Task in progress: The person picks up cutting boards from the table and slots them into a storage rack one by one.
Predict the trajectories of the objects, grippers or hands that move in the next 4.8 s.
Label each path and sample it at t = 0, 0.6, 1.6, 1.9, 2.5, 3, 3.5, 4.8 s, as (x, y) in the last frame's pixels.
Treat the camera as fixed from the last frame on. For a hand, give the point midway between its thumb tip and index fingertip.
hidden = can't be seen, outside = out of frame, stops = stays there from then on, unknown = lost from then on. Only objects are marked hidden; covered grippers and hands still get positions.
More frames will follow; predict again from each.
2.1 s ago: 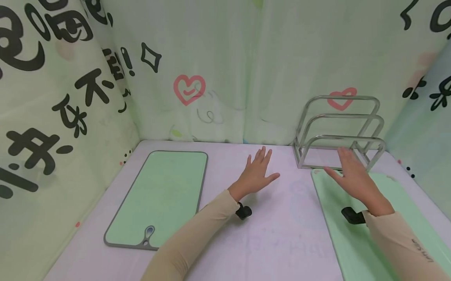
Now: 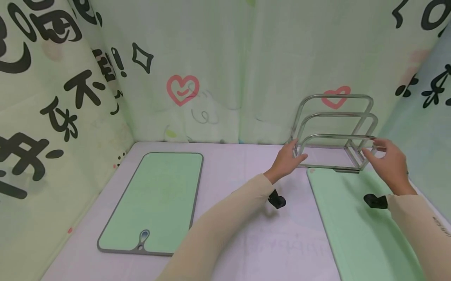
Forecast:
metal wire storage rack: (335, 132) (335, 132) (336, 132) (332, 132) (326, 132) (320, 132) (313, 132) (293, 131)
left hand: (306, 146) (307, 137) (312, 132) (308, 133) (301, 133) (295, 132) (287, 132) (268, 132)
right hand: (371, 144) (381, 137) (373, 131) (370, 132) (364, 133) (358, 132) (350, 133) (331, 133)

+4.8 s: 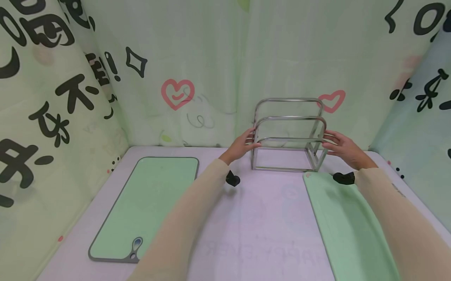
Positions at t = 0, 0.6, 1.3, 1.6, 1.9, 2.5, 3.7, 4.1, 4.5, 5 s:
metal wire storage rack: (289, 135) (283, 135) (281, 135) (278, 134) (275, 135) (271, 136) (261, 139) (259, 140) stops
left hand: (264, 136) (259, 136) (255, 137) (253, 137) (251, 137) (245, 138) (235, 142) (234, 143) (232, 144) (231, 146)
right hand: (326, 137) (320, 137) (317, 138) (314, 138) (312, 138) (307, 139) (297, 142) (296, 143) (294, 145) (293, 147)

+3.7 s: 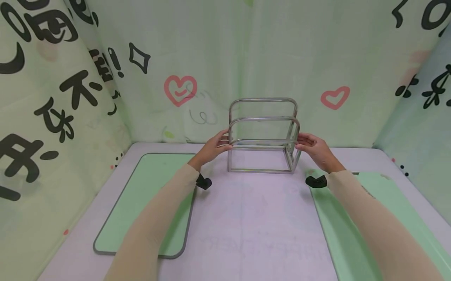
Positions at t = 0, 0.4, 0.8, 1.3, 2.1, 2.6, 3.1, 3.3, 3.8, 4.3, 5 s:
left hand: (238, 139) (236, 140) (235, 141) (234, 143) (232, 144) (232, 145) (233, 144) (233, 145) (232, 146) stops
right hand: (300, 140) (299, 141) (297, 142) (296, 144) (296, 147) stops

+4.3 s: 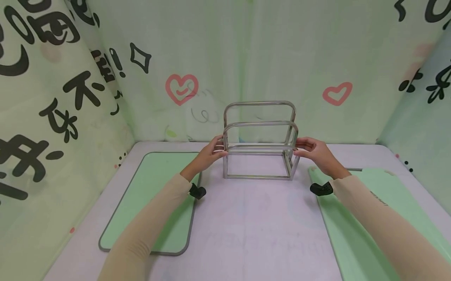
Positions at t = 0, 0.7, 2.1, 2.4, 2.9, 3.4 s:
left hand: (233, 145) (230, 143) (276, 165) (290, 173) (313, 184) (326, 194)
right hand: (297, 146) (299, 147) (339, 155) (350, 157) (371, 160) (389, 166)

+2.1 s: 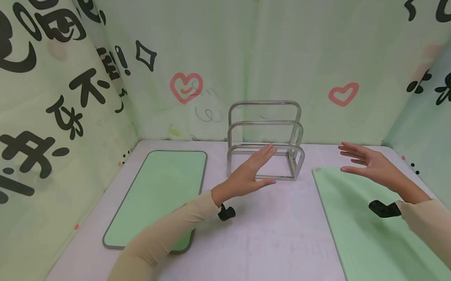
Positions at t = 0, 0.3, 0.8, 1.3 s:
left hand: (281, 165) (295, 174) (317, 185) (330, 195)
right hand: (344, 156) (355, 158) (377, 162) (396, 168)

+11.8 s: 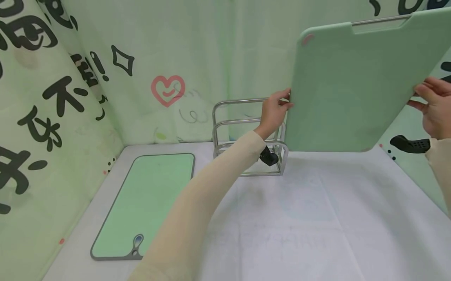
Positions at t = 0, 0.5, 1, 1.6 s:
large green cutting board with metal handle: (354, 91) (351, 89) (339, 86) (320, 87)
left hand: (297, 98) (295, 93) (284, 91) (269, 90)

